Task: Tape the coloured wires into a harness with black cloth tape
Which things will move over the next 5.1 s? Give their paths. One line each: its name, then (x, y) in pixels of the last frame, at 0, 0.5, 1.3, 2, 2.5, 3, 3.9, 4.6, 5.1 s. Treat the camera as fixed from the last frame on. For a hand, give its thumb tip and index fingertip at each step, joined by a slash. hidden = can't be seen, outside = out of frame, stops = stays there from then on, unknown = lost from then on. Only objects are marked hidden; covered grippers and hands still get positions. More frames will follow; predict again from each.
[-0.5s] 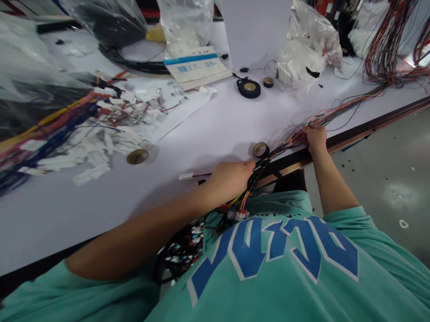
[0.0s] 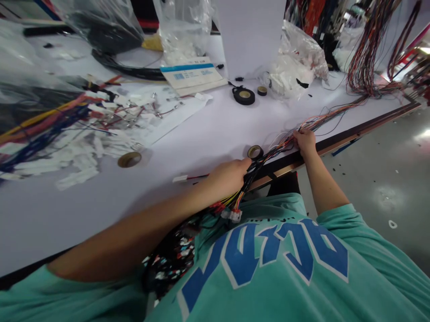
multicoloured wire harness with connectors: (273, 153) (273, 152) (272, 154) (266, 159) (269, 161) (271, 161) (271, 165) (277, 160) (279, 156)
thin roll of black tape: (255, 154) (255, 154) (255, 154) (253, 156) (257, 157) (260, 154) (260, 157) stops
left hand: (241, 173)/(246, 170) (251, 168)/(248, 165) (248, 171)/(248, 172) (247, 172)/(248, 172) (247, 175)/(251, 173) (261, 171)/(264, 175) (269, 167)/(267, 177) (270, 172)/(264, 183) (270, 170)/(264, 180)
right hand: (293, 132)/(296, 136) (296, 134)/(297, 137) (295, 132)/(295, 137) (264, 167)/(258, 159) (267, 161)/(267, 161) (269, 159)/(267, 158) (265, 166)/(266, 161) (278, 157)/(275, 156) (293, 142)/(293, 140)

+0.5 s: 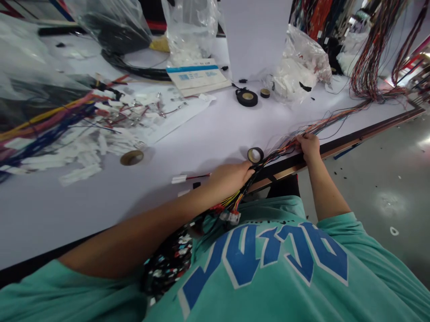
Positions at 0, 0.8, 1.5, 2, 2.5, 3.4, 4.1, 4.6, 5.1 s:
multicoloured wire harness with connectors: (274, 155) (273, 156) (267, 161) (269, 163) (271, 163) (271, 167) (277, 163) (280, 159) (287, 161)
thin roll of black tape: (255, 156) (256, 156) (254, 158) (258, 159) (260, 157) (261, 159) (264, 160) (263, 159) (267, 167)
left hand: (252, 170)/(249, 166) (248, 173)/(248, 173) (247, 174)/(248, 174) (247, 177)/(252, 175) (261, 174)/(264, 177) (269, 170)/(266, 180) (270, 175)/(264, 185) (270, 173)/(264, 183) (267, 181)/(265, 185)
right hand: (298, 137)/(299, 140) (297, 135)/(297, 140) (265, 169)/(259, 161) (267, 164)/(267, 163) (269, 162)/(268, 161) (266, 168)/(267, 164) (278, 160)/(275, 158) (294, 145)/(294, 143) (326, 135)/(323, 135)

